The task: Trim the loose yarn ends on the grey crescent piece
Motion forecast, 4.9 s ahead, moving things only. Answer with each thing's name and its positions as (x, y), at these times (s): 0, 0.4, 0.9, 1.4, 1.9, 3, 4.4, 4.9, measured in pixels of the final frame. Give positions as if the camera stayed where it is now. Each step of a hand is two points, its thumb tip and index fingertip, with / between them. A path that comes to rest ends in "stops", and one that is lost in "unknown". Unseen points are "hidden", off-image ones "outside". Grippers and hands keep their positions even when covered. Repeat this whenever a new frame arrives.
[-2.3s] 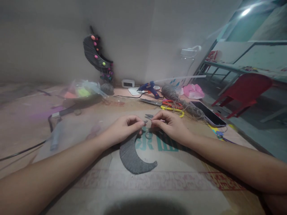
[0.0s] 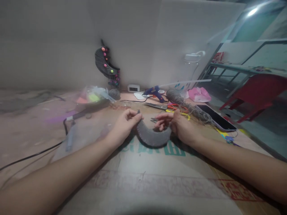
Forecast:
grey yarn-wrapped crescent: (152, 139) (156, 149) (164, 162) (164, 165) (165, 165) (164, 166) (150, 162) (149, 164)
pink thread snips: (154, 121) (154, 121) (154, 121) (154, 121) (154, 121) (154, 121) (159, 121) (162, 114)
loose grey yarn strand: hidden hidden hidden hidden hidden hidden (157, 136) (159, 130)
left hand: (144, 114)/(139, 118) (153, 125)/(146, 128) (155, 132)/(150, 131) (153, 129)/(152, 132) (153, 129)/(156, 130) (155, 131)/(156, 130) (153, 125)/(149, 133) (153, 128)/(149, 135)
right hand: (174, 110)/(155, 120) (159, 126)/(152, 130) (149, 139)/(152, 142) (150, 141)/(154, 146) (150, 140)/(156, 146) (150, 141)/(154, 146) (160, 125)/(156, 120) (166, 114)/(160, 112)

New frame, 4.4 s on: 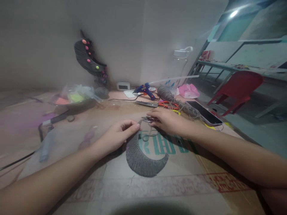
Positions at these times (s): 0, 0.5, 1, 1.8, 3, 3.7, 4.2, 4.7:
grey yarn-wrapped crescent: (139, 164) (139, 166) (143, 183) (141, 190) (137, 167) (136, 169) (136, 165) (132, 157)
pink thread snips: (149, 119) (152, 112) (148, 110) (152, 108) (149, 127) (149, 126) (155, 114) (151, 117)
loose grey yarn strand: (147, 136) (150, 128) (149, 128) (150, 138) hidden hidden (150, 129) (150, 129)
left hand: (142, 125)/(138, 133) (142, 127)/(139, 135) (146, 134)/(144, 143) (147, 138)/(144, 146) (142, 130)/(145, 131) (143, 131)/(145, 132) (141, 125)/(141, 130) (137, 121)/(136, 120)
right hand: (151, 124)/(147, 118) (156, 111)/(150, 109) (151, 117)/(141, 115) (148, 115)/(143, 105) (153, 127)/(146, 123) (154, 127)/(146, 124) (156, 116)/(150, 109) (163, 118)/(162, 120)

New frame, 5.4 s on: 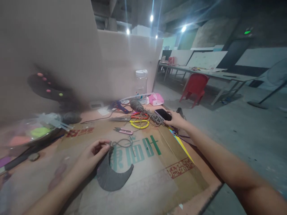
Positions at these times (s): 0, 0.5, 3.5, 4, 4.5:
smartphone with purple case and lanyard: (164, 115) (157, 129) (160, 131) (163, 124) (166, 120)
right hand: (164, 121)/(166, 112) (156, 139)/(157, 119) (163, 143)/(163, 123) (167, 134)/(168, 117) (167, 130)/(173, 115)

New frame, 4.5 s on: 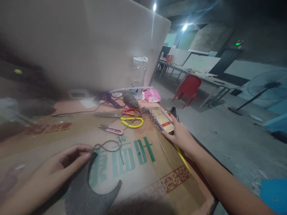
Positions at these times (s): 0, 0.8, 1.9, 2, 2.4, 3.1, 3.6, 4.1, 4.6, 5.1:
grey yarn-wrapped crescent: (83, 197) (84, 183) (92, 168) (93, 166) (92, 165) (77, 179) (77, 188) stops
left hand: (91, 154)/(91, 151) (80, 144)/(81, 143) (91, 149)/(92, 152) (92, 150)/(92, 153) (91, 148)/(89, 154) (82, 154)/(83, 156) (85, 159)/(83, 162) stops
right hand: (162, 132)/(170, 115) (86, 156)/(90, 159) (95, 142)/(98, 143) (96, 145)/(99, 144) (104, 140)/(101, 143) (106, 140)/(115, 141) (103, 137)/(105, 139) (104, 134)/(107, 144) (104, 138)/(110, 146) (104, 134)/(108, 144)

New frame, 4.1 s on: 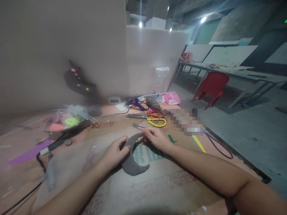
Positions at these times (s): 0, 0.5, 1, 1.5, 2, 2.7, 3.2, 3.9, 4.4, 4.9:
grey yarn-wrapped crescent: (129, 163) (128, 165) (129, 164) (128, 165) (128, 165) (128, 165) (129, 165) (130, 150) (121, 141) (114, 149)
left hand: (129, 146)/(128, 149) (130, 148)/(129, 149) (130, 147)/(129, 148) (130, 148)/(129, 150) (130, 147)/(129, 149) (130, 147)/(129, 149) (130, 148)/(130, 149) (128, 136)/(128, 141) (119, 129)/(118, 129) unknown
right hand: (141, 130)/(141, 137) (140, 132)/(144, 139) (142, 130)/(142, 137) (141, 135)/(144, 140) (141, 133)/(143, 137) (141, 134)/(143, 140) (141, 134)/(144, 141) (143, 126)/(143, 134) (142, 127)/(141, 129) (148, 127)/(144, 124)

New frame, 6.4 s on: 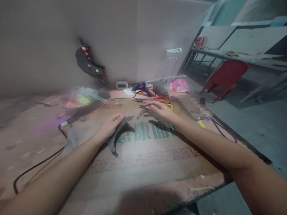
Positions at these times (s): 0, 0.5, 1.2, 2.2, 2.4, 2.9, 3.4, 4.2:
grey yarn-wrapped crescent: (114, 135) (116, 135) (124, 132) (115, 117) stops
pink thread snips: (146, 107) (148, 107) (148, 107) (147, 107) (147, 107) (150, 110) (155, 93) hidden
loose grey yarn strand: (142, 113) (140, 114) (140, 114) (140, 114) (140, 114) (140, 114) (140, 114) (153, 118)
left hand: (126, 116)/(126, 121) (126, 116)/(127, 121) (131, 123)/(129, 123) (129, 120)/(130, 128) (129, 120)/(130, 127) (129, 120)/(130, 128) (130, 120)/(130, 129) (128, 121)/(129, 132)
right hand: (150, 106)/(145, 108) (159, 143)/(146, 134) (132, 126)/(137, 129) (149, 111)/(148, 107) (149, 110)/(147, 108) (153, 112)/(148, 109) (157, 96)/(155, 93) (157, 111)/(151, 101)

